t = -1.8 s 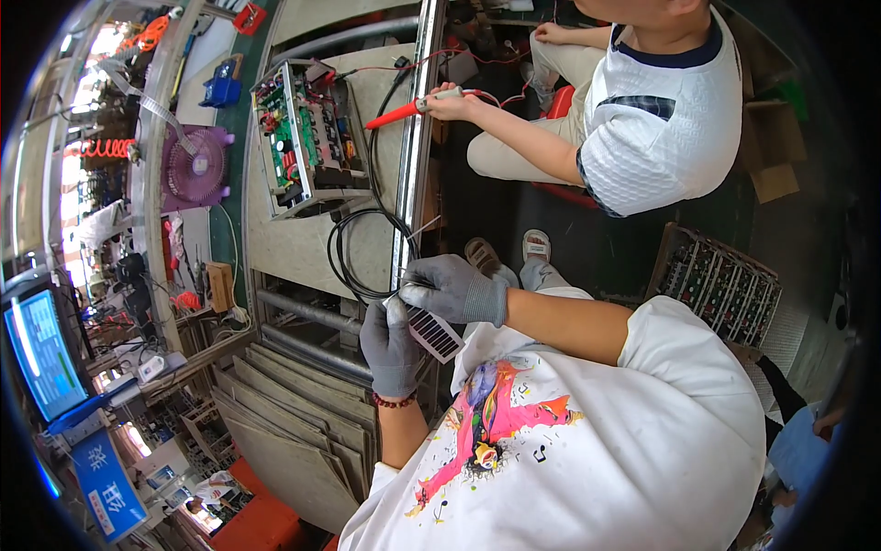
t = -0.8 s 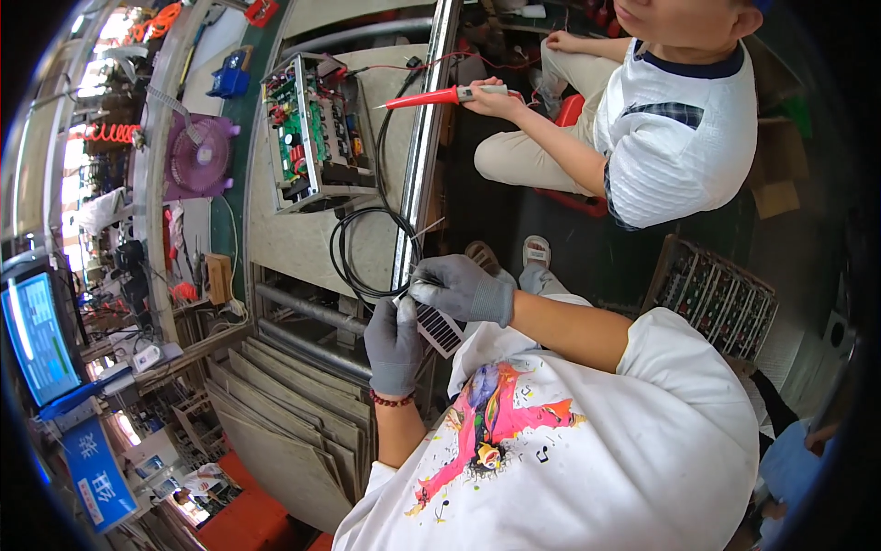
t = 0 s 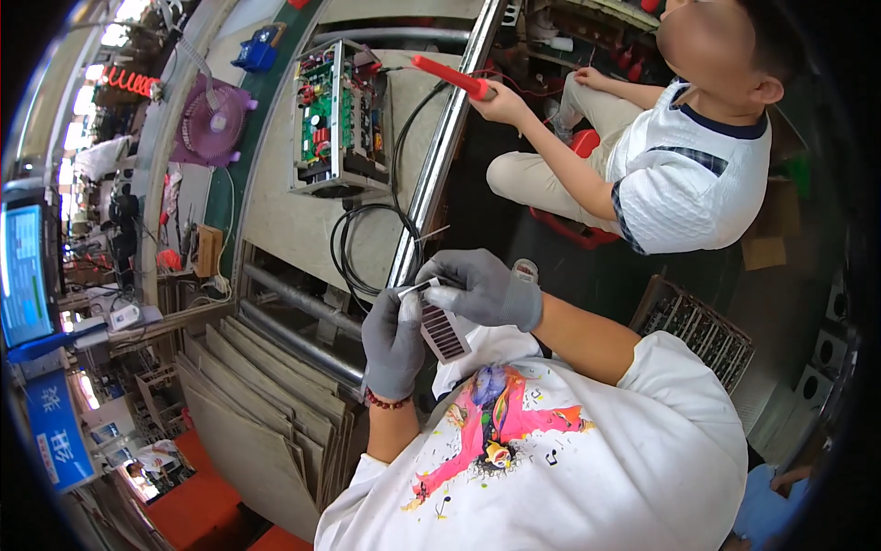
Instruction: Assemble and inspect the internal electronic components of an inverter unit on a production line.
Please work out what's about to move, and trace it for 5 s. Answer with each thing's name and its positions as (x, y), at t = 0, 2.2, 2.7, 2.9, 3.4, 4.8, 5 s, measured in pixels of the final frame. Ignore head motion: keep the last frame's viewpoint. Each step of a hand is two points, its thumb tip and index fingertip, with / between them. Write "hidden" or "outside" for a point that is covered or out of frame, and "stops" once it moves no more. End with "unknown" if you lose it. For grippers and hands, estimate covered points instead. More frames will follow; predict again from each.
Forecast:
white sheet of black labels: (440, 328) (434, 338) (430, 339) (428, 340) (429, 337) (366, 327) (370, 329)
metal tweezers: (446, 281) (422, 295) (420, 299) (417, 299) (430, 294) (377, 301) (375, 310)
left hand: (413, 296)/(419, 297) (403, 304)/(408, 308) (399, 306)/(403, 310) (398, 307)/(402, 310) (411, 300)/(411, 306) (360, 292)/(366, 296) (361, 292)/(368, 297)
right hand: (433, 292)/(427, 286) (416, 305)/(411, 293) (413, 306)/(408, 294) (411, 306)/(408, 296) (422, 303)/(418, 292) (375, 302)/(368, 286) (377, 310)/(367, 294)

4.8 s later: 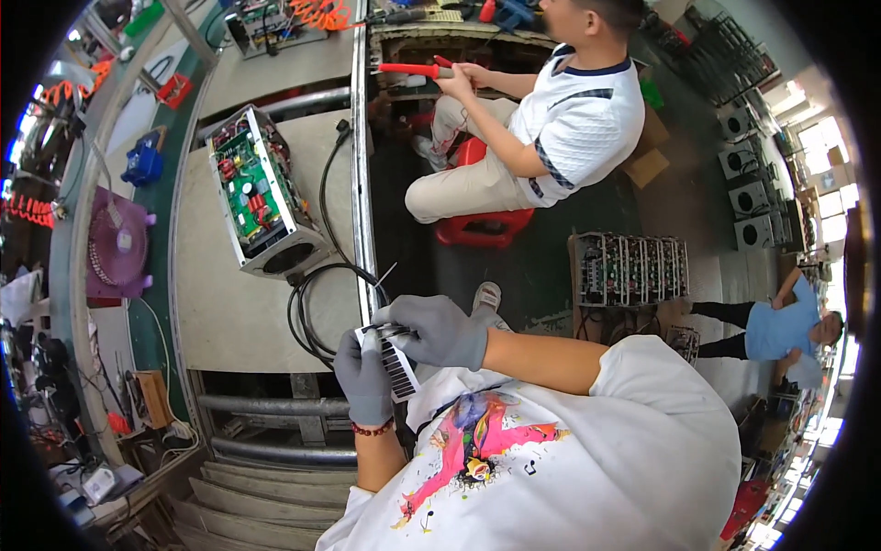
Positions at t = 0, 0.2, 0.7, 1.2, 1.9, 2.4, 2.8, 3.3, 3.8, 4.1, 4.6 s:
white sheet of black labels: (394, 366) (401, 363) (415, 349) (416, 346) (380, 356) (390, 365) (392, 358) (392, 364) (386, 345) (377, 330) (320, 349)
metal tweezers: (396, 329) (404, 333) (439, 322) (426, 295) (416, 290) (403, 315) (404, 309) (403, 309) (404, 310) (401, 309) (373, 289)
small black label: hidden hidden hidden hidden hidden hidden hidden hidden (382, 320) (379, 321) (353, 298)
left hand: (370, 334)/(378, 336) (375, 330)/(383, 332) (397, 320)/(405, 325) (399, 315)/(403, 304) (363, 322)/(375, 290) (380, 337)/(392, 303) (381, 329)/(393, 296) (379, 334)/(393, 298) (382, 330)/(390, 298) (386, 324)/(383, 292) (340, 332)/(318, 312)
right hand: (394, 333)/(381, 318) (404, 334)/(390, 319) (426, 321)/(418, 304) (412, 302)/(403, 288) (434, 300)/(415, 282) (435, 317)/(416, 303) (438, 312)/(417, 297) (438, 311)/(414, 297) (437, 307)/(418, 297) (434, 306)/(418, 297) (391, 294)/(382, 288)

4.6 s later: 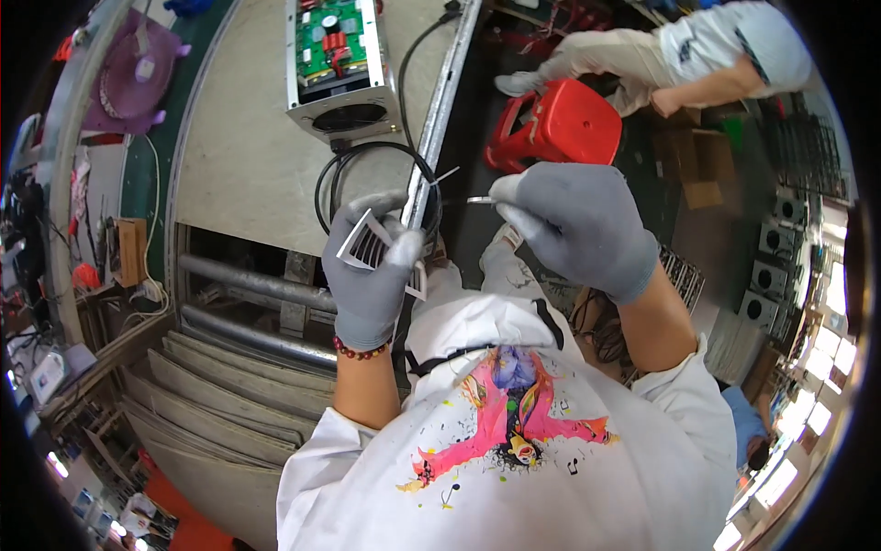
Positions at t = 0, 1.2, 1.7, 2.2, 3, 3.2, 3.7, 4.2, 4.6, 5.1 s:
open inverter unit with green circuit board: (340, 58) (358, 94) (362, 93) (364, 92) (367, 90) (367, 90) (367, 94) (369, 92) (361, 91) (346, 76)
white sheet of black labels: (377, 251) (297, 125) (297, 125) (299, 126) (297, 125) (296, 124) (295, 122) (294, 121) (298, 121) (286, 210)
metal tweezers: (490, 201) (329, 107) (336, 106) (328, 108) (335, 104) (335, 102) (335, 102) (415, 97) (457, 153) (472, 214)
small black label: (457, 201) (320, 108) (325, 105) (332, 102) (335, 100) stops
left hand: (414, 238)/(392, 201) (340, 107)/(303, 92) (337, 110)/(299, 92) (338, 110)/(302, 93) (340, 103)/(302, 92) (342, 99)/(304, 89) (344, 92)/(303, 88) (351, 94)/(302, 90) (349, 93)/(297, 90) (233, 200)/(238, 163)
right hand: (512, 216)/(504, 205) (343, 108)/(339, 103) (348, 104)/(348, 99) (341, 106)/(340, 103) (349, 103)/(348, 100) (349, 101)/(348, 98) (346, 101)/(347, 97) (434, 99)/(425, 91) (468, 160)/(465, 150) (462, 226)/(460, 201)

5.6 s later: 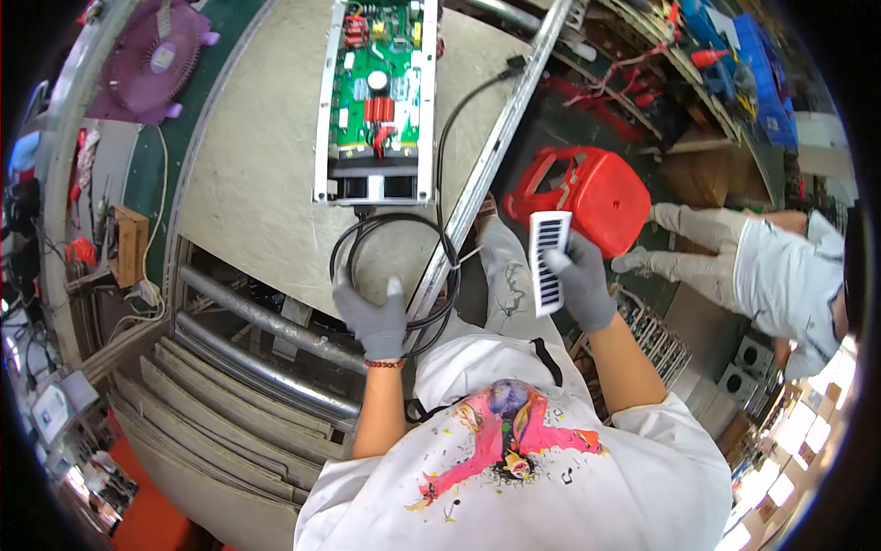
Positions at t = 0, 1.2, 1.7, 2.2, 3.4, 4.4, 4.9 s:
open inverter unit with green circuit board: (379, 99) (355, 124) (359, 106) (365, 144) (443, 127) (476, 119) (562, 59)
white sheet of black labels: (548, 262) (655, 92) (696, 47) hidden hidden hidden hidden
coiled black power cable: (395, 275) (395, 275) (395, 275) (383, 299) (441, 364) (709, 168) (729, 95)
left hand: (391, 280)/(341, 270) (305, 223)/(269, 220) (326, 97)/(303, 109) (299, 250)/(290, 263) (496, 317)/(461, 315) (730, 72)/(728, 122) (733, 28)/(742, 64)
right hand: (551, 253)/(538, 245) (662, 93)/(661, 92) (701, 41)/(702, 47) outside outside outside/(240, 167) unknown

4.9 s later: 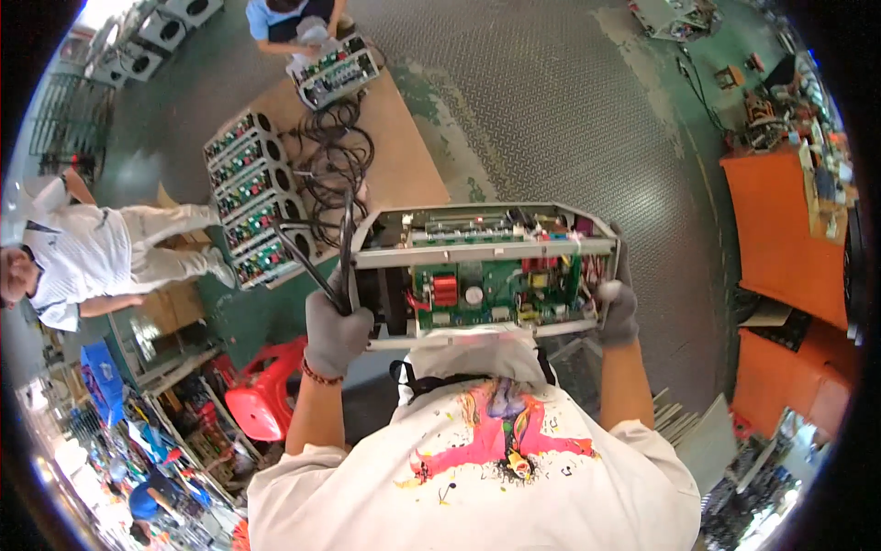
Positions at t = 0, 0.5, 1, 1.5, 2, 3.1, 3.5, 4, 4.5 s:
open inverter unit with green circuit board: (482, 275) (480, 179) (420, 99) (394, 120) (390, 113) (408, 122) (422, 134) (421, 121) (417, 124)
coiled black power cable: (328, 262) (323, 247) (298, 232) (304, 183) (305, 153) (347, 140) (324, 142) (297, 126) (297, 126)
left hand: (361, 305)/(368, 271) (371, 256)/(369, 239) (353, 212)/(334, 203) (362, 192)/(341, 189) (341, 160)/(340, 160) (359, 151)/(357, 157) (334, 148)/(329, 152) (321, 132)/(284, 136) (412, 140)/(410, 143)
right hand: (607, 289)/(607, 220) (591, 138)/(573, 100) (490, 17)/(473, 37) (458, 65)/(449, 75) (463, 76)/(456, 81) (464, 86)/(456, 97) (467, 84)/(463, 94) (455, 91)/(455, 79) (468, 97)/(456, 85)

